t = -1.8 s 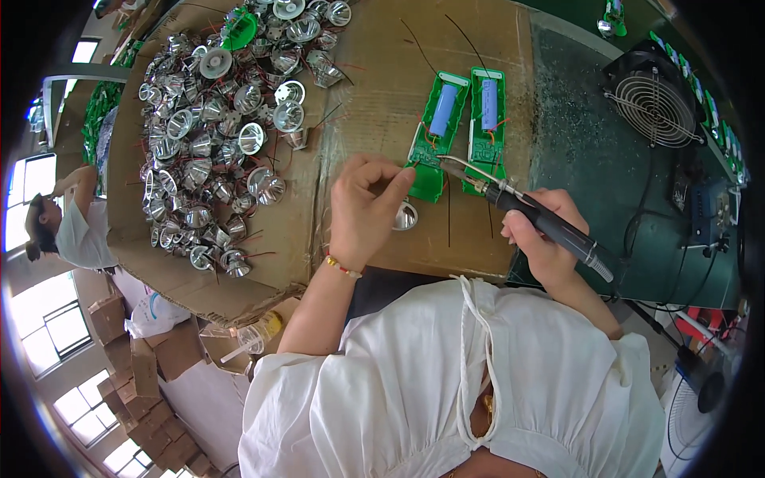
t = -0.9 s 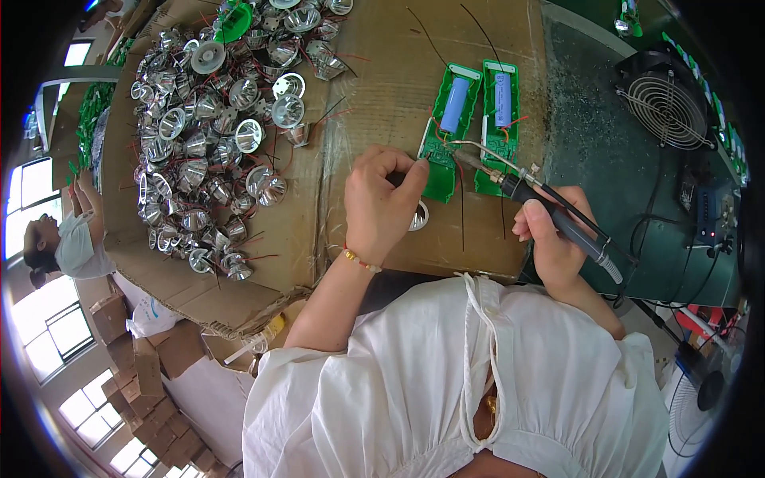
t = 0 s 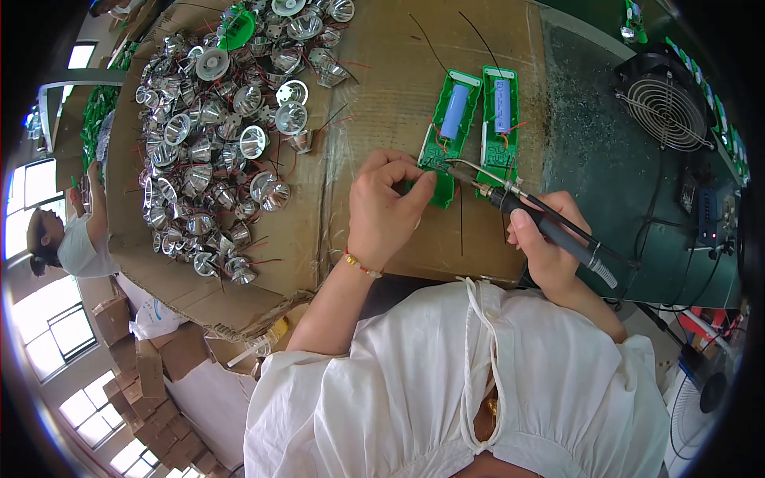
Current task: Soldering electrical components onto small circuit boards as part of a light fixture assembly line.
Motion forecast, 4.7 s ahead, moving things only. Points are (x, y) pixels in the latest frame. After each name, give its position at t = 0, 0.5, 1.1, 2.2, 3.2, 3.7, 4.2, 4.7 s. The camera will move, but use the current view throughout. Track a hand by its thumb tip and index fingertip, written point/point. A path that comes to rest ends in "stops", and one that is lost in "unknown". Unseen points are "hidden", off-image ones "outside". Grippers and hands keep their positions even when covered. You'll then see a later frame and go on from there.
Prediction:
soldering iron with solder feeder: (544, 223) (565, 214) (626, 216) (614, 231) (587, 229) (576, 221) (595, 223) (616, 215)
green lamp housing with battery: (448, 135) (448, 135) (508, 31) outside stops
green lamp housing with battery: (500, 131) (500, 131) (500, 131) (500, 131) (500, 131) (500, 131) (500, 131) (488, 17)
silver reflector cup with wires: (412, 218) (413, 219) (468, 86) outside stops
left hand: (428, 175)/(423, 175) (425, 172)/(418, 175) (459, 51)/(449, 55) (353, 120)/(343, 123) (480, 168)/(468, 173) (479, 164)/(468, 171) (476, 164)/(464, 172) (460, 47)/(455, 52)
right hand: (515, 211)/(526, 209) (550, 206)/(558, 201) (618, 199)/(618, 198) (606, 217)/(608, 211) (571, 216)/(575, 213) (557, 209)/(565, 204) (579, 209)/(582, 202) (600, 189)/(600, 189)

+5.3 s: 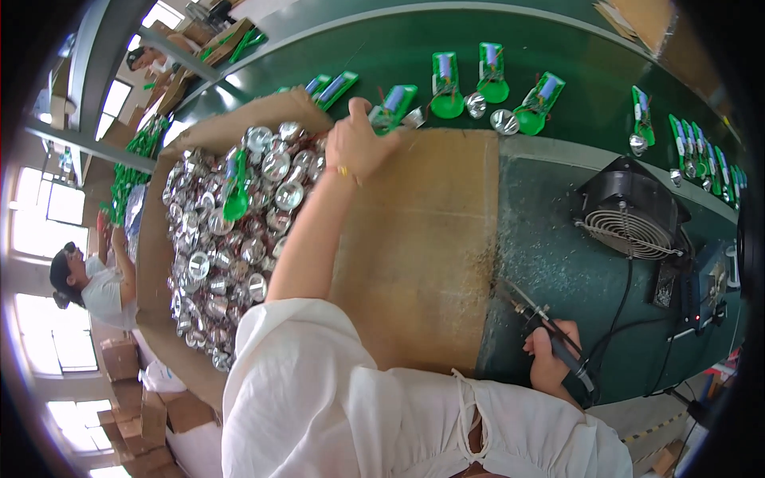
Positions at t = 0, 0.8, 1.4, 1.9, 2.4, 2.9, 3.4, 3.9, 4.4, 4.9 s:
soldering iron with solder feeder: (555, 342) (555, 343) (515, 356) (508, 354) (524, 352) (530, 354) (511, 348) (516, 341) (548, 346) (560, 335)
green lamp housing with battery: (392, 108) (426, 287) (426, 287) (426, 287) (426, 287) (426, 287) (426, 287) (426, 287) (430, 288) (418, 116)
silver reflector cup with wires: hidden hidden hidden hidden hidden (385, 326) (400, 339) (399, 338) (396, 341) (420, 163)
left hand: (393, 131)/(364, 105) (337, 215)/(336, 217) (417, 303)/(414, 301) (420, 305)/(415, 304) (420, 303)/(413, 301) (382, 323)/(389, 312) (415, 304)/(410, 306) (415, 301)/(407, 304) (411, 304)/(409, 303) (404, 132)/(396, 137)
right hand: (536, 329)/(545, 325) (543, 328)/(547, 323) (493, 345)/(505, 338) (485, 341)/(497, 337) (508, 340)/(514, 334) (511, 343)/(517, 336) (488, 337)/(498, 330) (497, 331)/(503, 327) (530, 329)/(535, 324) (544, 316)/(547, 314)

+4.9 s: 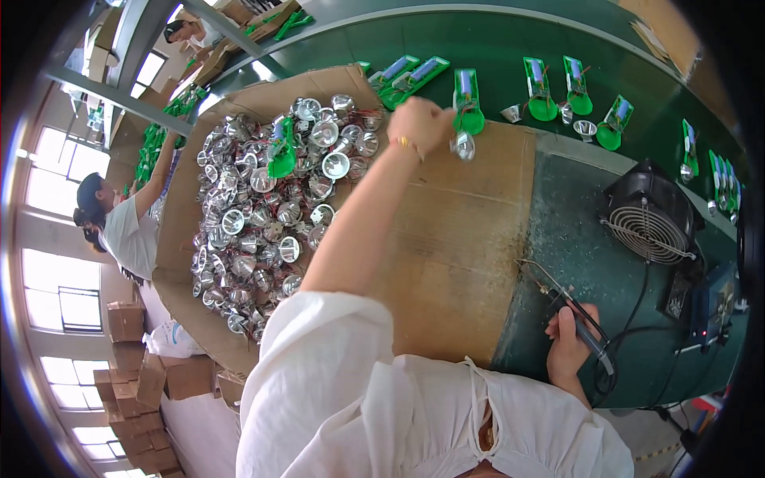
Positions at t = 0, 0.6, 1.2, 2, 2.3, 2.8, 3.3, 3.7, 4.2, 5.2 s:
soldering iron with solder feeder: (577, 326) (576, 326) (579, 329) (531, 334) (527, 335) (540, 338) (534, 334) (544, 337) (549, 339) (535, 334)
green lamp housing with battery: (467, 100) (513, 144) stops
green lamp housing with battery: (282, 147) (327, 163) (464, 252) stops
left hand: (447, 118)/(439, 123) (359, 191)/(346, 205) (359, 185)/(346, 189) (444, 279)/(440, 275) (447, 277)/(442, 275) (447, 275)/(440, 274) (447, 275)/(441, 274) (448, 273)/(439, 274) (432, 298)/(420, 284) (442, 277)/(439, 273)
right hand: (564, 306)/(566, 305) (563, 306)/(566, 305) (565, 310)/(567, 307) (510, 320)/(519, 316) (504, 318)/(516, 317) (519, 323)/(527, 320) (513, 318)/(520, 316) (528, 321)/(535, 318) (531, 324)/(538, 320) (516, 320)/(525, 317)

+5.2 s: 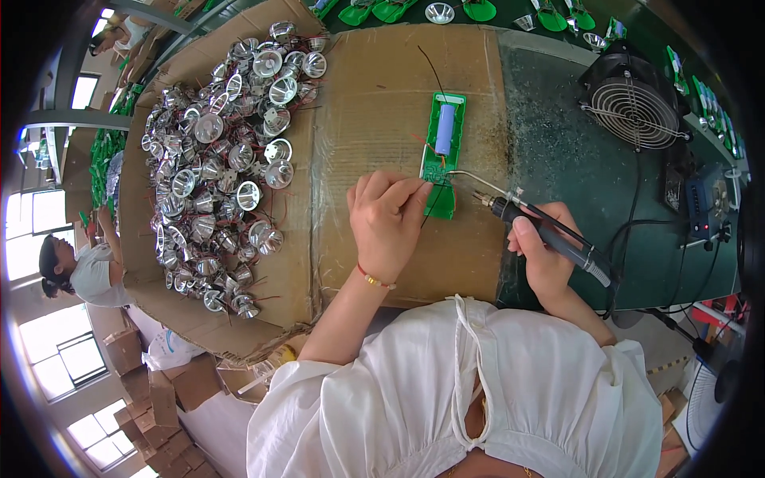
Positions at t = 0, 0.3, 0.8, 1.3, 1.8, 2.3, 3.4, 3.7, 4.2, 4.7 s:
soldering iron with solder feeder: (544, 231) (535, 223) (532, 220) (544, 220) (587, 234) (575, 231) (586, 217) (594, 220) (596, 222) (558, 244)
green lamp housing with battery: (442, 154) (442, 154) (442, 154) (442, 154) (441, 150) outside (571, 1) stops
green lamp housing with battery: (394, 8) (394, 8) (394, 8) (394, 8) (394, 8) (394, 8) (453, 102) (464, 162) stops
green lamp housing with battery: (360, 10) (360, 10) (360, 10) (360, 10) (360, 10) (360, 10) (421, 66) (405, 101) stops
silver reflector cup with wires: hidden hidden hidden hidden (421, 185) (517, 18) (553, 4) stops
left hand: (424, 186)/(419, 183) (426, 184)/(421, 184) (431, 184)/(424, 190) (431, 184)/(424, 190) (418, 190)/(406, 200) (519, 2)/(510, 6) (425, 138)/(419, 140) (360, 154)/(349, 145) (286, 117)/(282, 117) (440, 191)/(433, 195)
right hand: (519, 218)/(527, 214) (507, 210)/(516, 209) (506, 206)/(514, 206) (524, 207)/(529, 203) (563, 214)/(567, 212) (554, 215)/(561, 213) (568, 200)/(570, 199) (574, 198)/(574, 197) (576, 198)/(575, 198) (533, 233)/(544, 223)

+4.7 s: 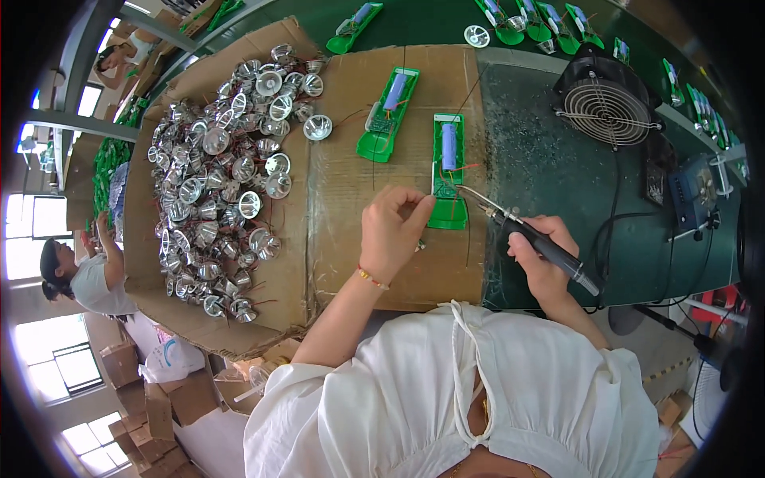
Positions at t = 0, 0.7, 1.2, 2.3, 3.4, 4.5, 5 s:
soldering iron with solder feeder: (540, 244) (546, 243) (554, 247) (539, 246) (565, 239) (570, 238) (569, 244)
green lamp housing with battery: (448, 171) (448, 171) (448, 171) (448, 171) (476, 21) (508, 32) (508, 32)
silver reflector cup with wires: (418, 245) (424, 247) (412, 247) (434, 250) (476, 52) (484, 41) (484, 41)
silver reflector cup with wires: (317, 127) (317, 127) (317, 127) (317, 127) (317, 127) hidden (318, 153)
left hand: (428, 199)/(422, 203) (431, 204)/(425, 209) (410, 202)/(408, 197) (442, 213)/(435, 215) (465, 29)/(448, 22) (353, 136)/(340, 119) (335, 157)/(329, 134)
right hand: (516, 234)/(526, 225) (516, 227)/(524, 225) (531, 233)/(538, 231) (517, 233)/(523, 231) (546, 221)/(553, 220) (552, 218)/(554, 218) (546, 225)/(548, 221)

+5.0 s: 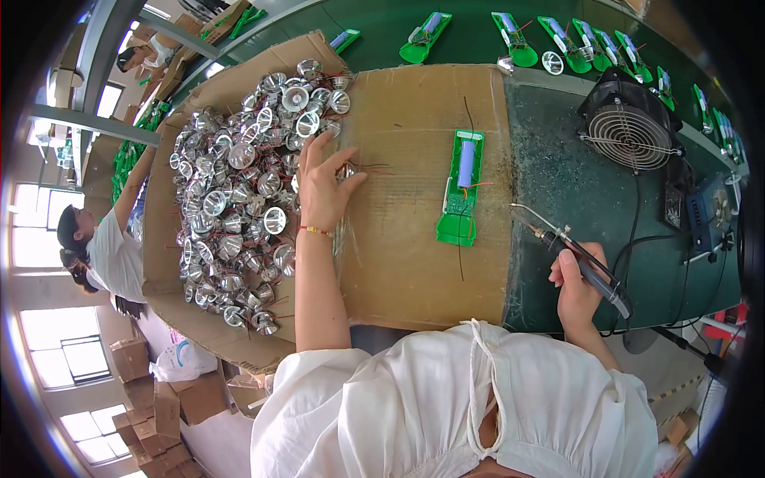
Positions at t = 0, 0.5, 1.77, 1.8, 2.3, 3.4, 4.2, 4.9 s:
soldering iron with solder feeder: (587, 268) (582, 266) (556, 257) (556, 257) (557, 260) (559, 266) (500, 227) (499, 237)
green lamp housing with battery: (461, 188) (461, 188) (461, 188) (461, 188) (461, 188) (461, 188) (489, 208) (487, 208)
left hand: (359, 175)/(354, 152) (382, 161)/(375, 159) (448, 212)/(439, 218) (448, 212)/(439, 218) (453, 226)/(449, 220) (450, 216)/(442, 220) (462, 232)/(460, 228) (459, 229)/(459, 227)
right hand: (566, 249)/(567, 245) (561, 247)/(564, 247) (533, 242)/(540, 238) (533, 243)/(539, 239) (534, 248)/(540, 244) (535, 250)/(544, 244) (487, 233)/(485, 202) (486, 233)/(485, 208)

